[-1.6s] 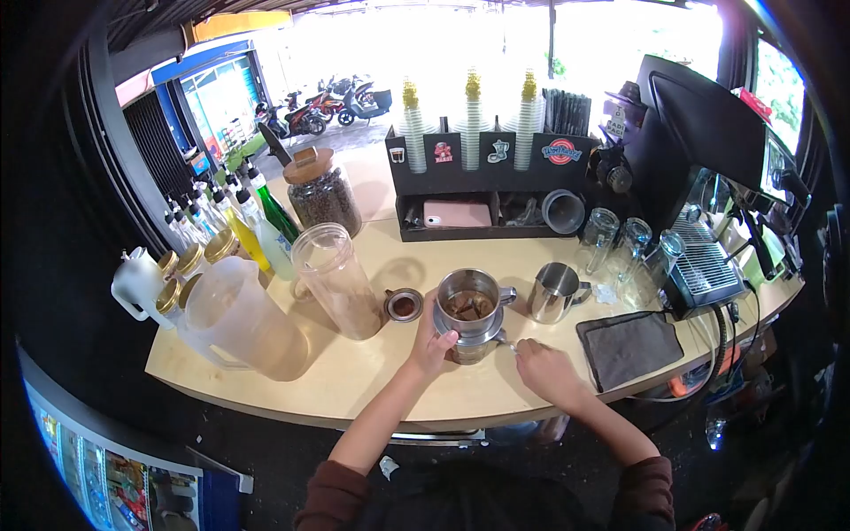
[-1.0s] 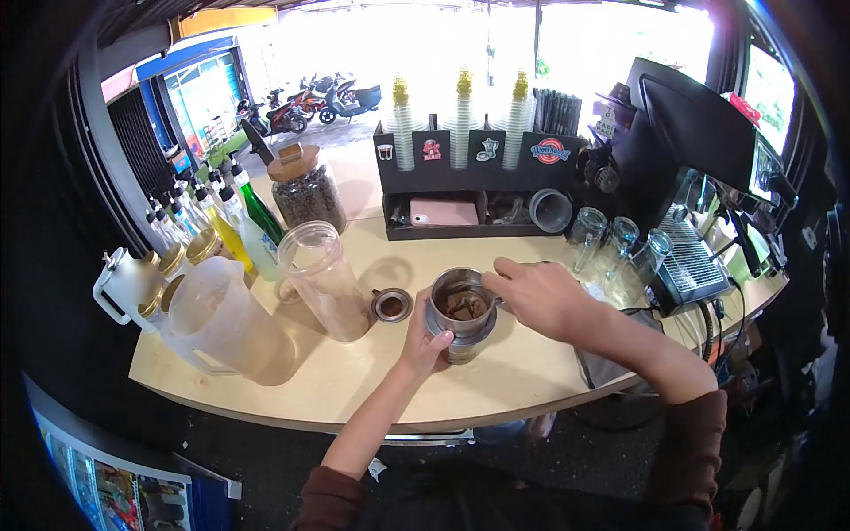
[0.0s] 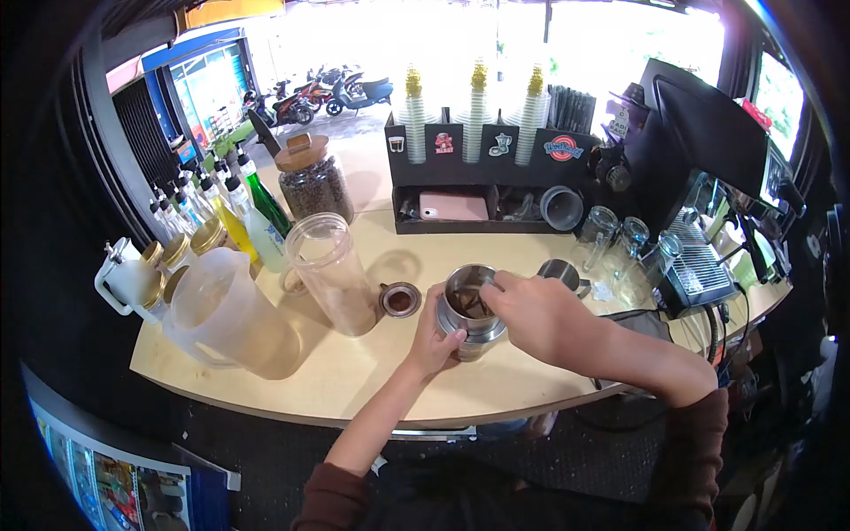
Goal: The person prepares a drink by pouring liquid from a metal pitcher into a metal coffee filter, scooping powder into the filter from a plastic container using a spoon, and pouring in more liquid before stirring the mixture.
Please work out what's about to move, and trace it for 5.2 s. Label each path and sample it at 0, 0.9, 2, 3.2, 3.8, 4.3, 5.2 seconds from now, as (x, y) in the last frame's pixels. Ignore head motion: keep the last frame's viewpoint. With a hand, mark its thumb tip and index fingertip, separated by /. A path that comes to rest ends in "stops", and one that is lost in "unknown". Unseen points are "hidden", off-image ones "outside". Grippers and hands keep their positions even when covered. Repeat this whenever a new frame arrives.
left hand: (466, 331)/(455, 282) (469, 334)/(457, 279) (474, 334)/(448, 277) (480, 333)/(475, 261) stops
right hand: (514, 308)/(503, 297) (515, 306)/(509, 294) (514, 306)/(503, 298) (526, 319)/(520, 308) (523, 306)/(515, 297) (515, 305)/(514, 294) (521, 314)/(519, 306)

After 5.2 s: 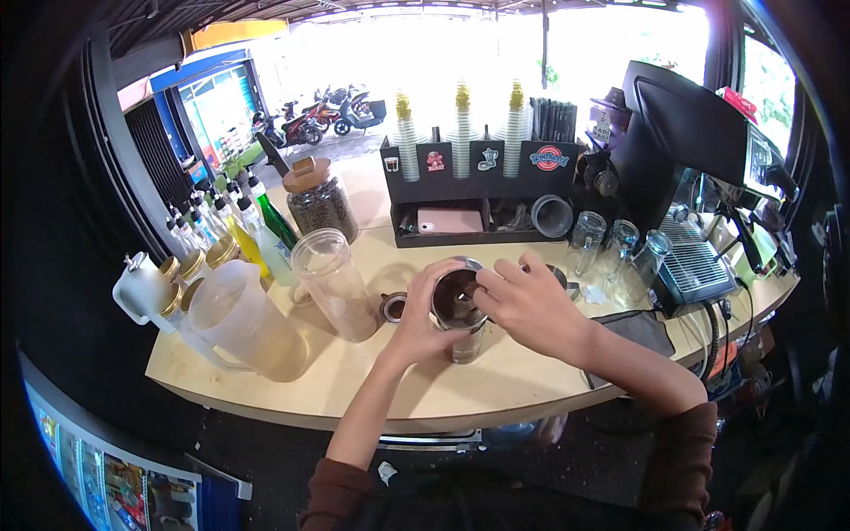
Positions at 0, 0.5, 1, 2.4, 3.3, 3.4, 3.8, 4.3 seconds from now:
right hand: (496, 311)/(495, 305) (495, 303)/(493, 297) (491, 316)/(484, 301) (498, 334)/(503, 326) (503, 323)/(498, 313) (507, 324)/(500, 316) (493, 317)/(487, 310) (500, 320)/(493, 312)

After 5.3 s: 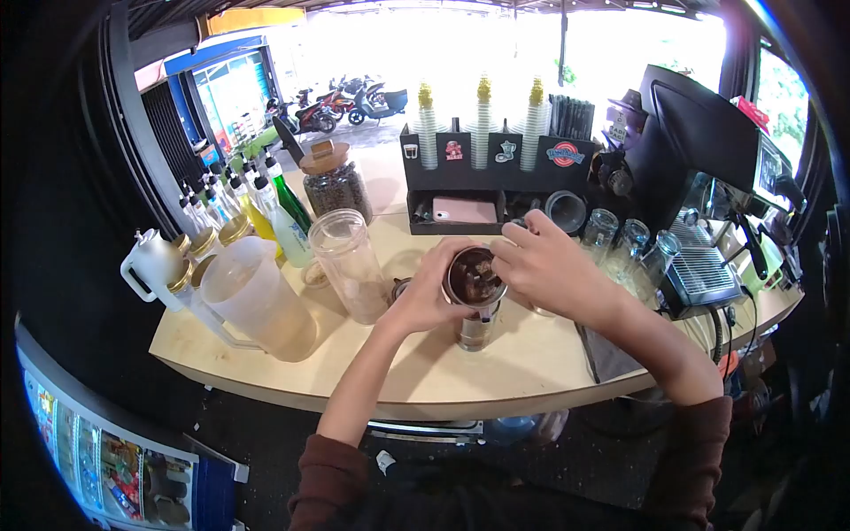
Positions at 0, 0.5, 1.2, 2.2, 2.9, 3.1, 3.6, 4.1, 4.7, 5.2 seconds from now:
metal spoon: (489, 268) (490, 270) (483, 273) (488, 270) (493, 265) (494, 264) (499, 275) (491, 287) (499, 286) (501, 284)
left hand: (474, 310)/(476, 244) (467, 311)/(476, 245) (484, 302)/(447, 245) (494, 300)/(450, 253) (496, 304)/(457, 253) (497, 307)/(458, 253) (496, 308)/(458, 255) (497, 304)/(459, 260) (485, 309)/(447, 252) (497, 300)/(493, 283)
right hand: (513, 270)/(513, 269) (512, 270)/(510, 270) (513, 299)/(503, 285) (516, 304)/(510, 281) (522, 304)/(512, 282) (521, 304)/(512, 281) (523, 303)/(513, 284) (515, 294)/(510, 283) (510, 289)/(513, 276) (513, 269)/(518, 259)

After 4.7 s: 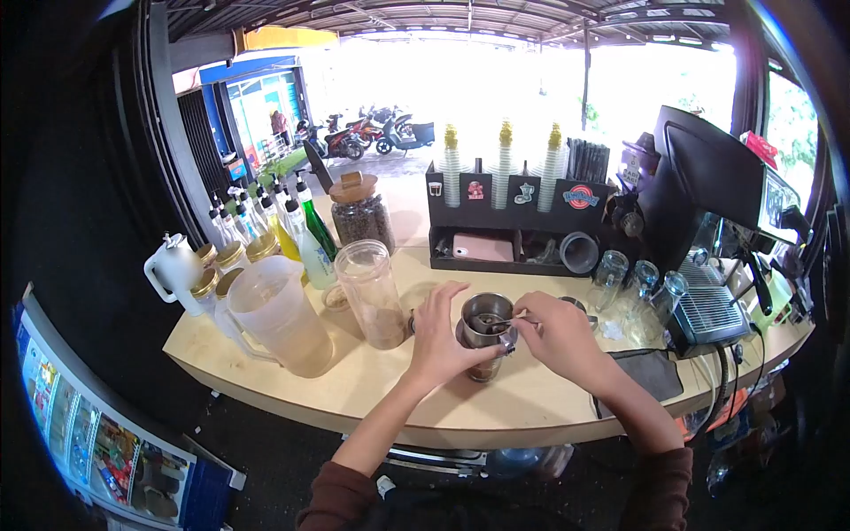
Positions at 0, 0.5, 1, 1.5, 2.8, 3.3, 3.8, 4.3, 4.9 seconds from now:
metal spoon: (507, 321) (510, 319) (489, 319) (456, 302) (450, 300) (450, 300) (442, 290) (426, 289) (426, 291)
small steel pitcher: (576, 311) (576, 311) (576, 311) (566, 323) (512, 263) (510, 263) (515, 266) (504, 263) (520, 262)
left hand: (493, 342)/(462, 287) (505, 333)/(502, 318) (485, 311)/(483, 309) (451, 304)/(454, 299) (437, 298)/(443, 293) (435, 298)/(439, 295) (428, 288)/(434, 285) (410, 288)/(418, 283) (411, 290)/(419, 285)
right hand: (518, 324)/(521, 312) (522, 306)/(526, 297) (582, 311)/(591, 289) (585, 327)/(583, 334) (545, 258)/(563, 262) (539, 262)/(559, 262) (540, 256)/(558, 258) (525, 252)/(544, 252) (538, 247)/(556, 249)

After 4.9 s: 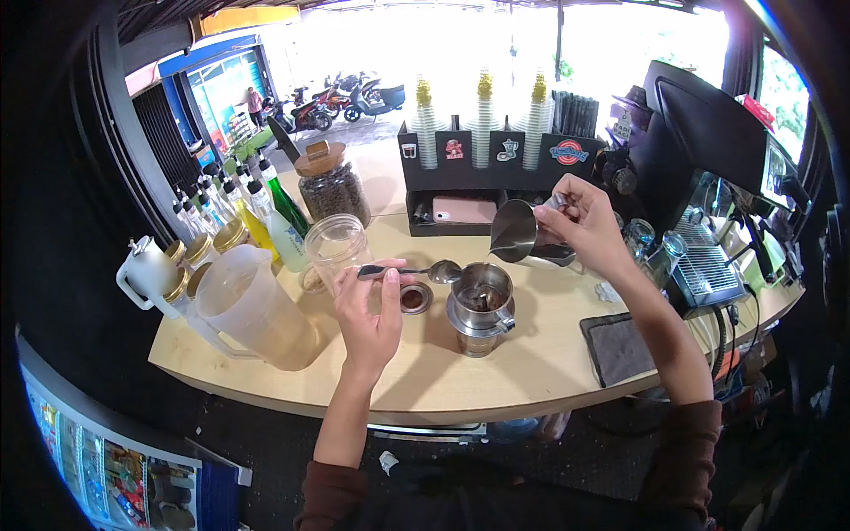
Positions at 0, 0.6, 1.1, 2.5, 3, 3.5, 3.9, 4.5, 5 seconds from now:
metal spoon: (410, 271) (425, 273) (439, 279) (472, 299) (508, 310) (507, 303) (507, 305) (508, 300) (512, 299)
small steel pitcher: (523, 232) (541, 244) (526, 240) (552, 304) (578, 300) stops
left hand: (392, 271)/(401, 263) (406, 274)/(413, 270) (427, 282)/(434, 276) (465, 304)/(475, 294) (500, 324)/(502, 295) (497, 328)/(467, 268) (494, 327)/(456, 266) (491, 317)/(454, 254) (483, 324)/(468, 254)
right hand: (534, 210)/(555, 212) (554, 220)/(575, 223) (539, 218)/(562, 221) (579, 288)/(576, 292) (513, 320)/(504, 295) (513, 307)/(507, 293) (515, 306)/(505, 301) (512, 309)/(508, 300) (521, 303)/(510, 296)

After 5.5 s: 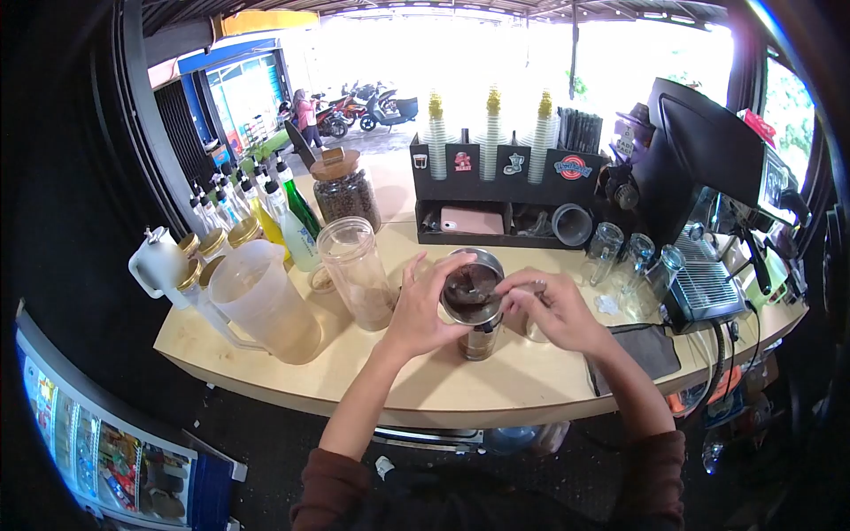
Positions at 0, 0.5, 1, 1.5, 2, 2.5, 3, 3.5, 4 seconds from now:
metal coffee filter: (471, 288) (482, 289) (477, 289) (468, 283) (475, 279) (476, 276) (474, 270) (478, 269) (485, 275)
metal spoon: (502, 293) (509, 275) (497, 275) (490, 284) (498, 291) (518, 278) (553, 308) (525, 346) (526, 351)
left hand: (475, 324)/(469, 257) (478, 322)/(479, 257) (480, 321)/(473, 259) (488, 319)/(456, 257) (482, 314)/(463, 252) (478, 309)/(461, 247) (481, 300)/(458, 238) (482, 296)/(460, 237) (486, 305)/(461, 246)
right hand: (514, 293)/(501, 290) (505, 272)/(511, 274) (493, 268)/(503, 269) (494, 285)/(485, 286) (502, 293)/(496, 293) (520, 279)/(512, 282) (572, 316)/(565, 313) (535, 369)/(527, 356) (587, 305)/(588, 294)

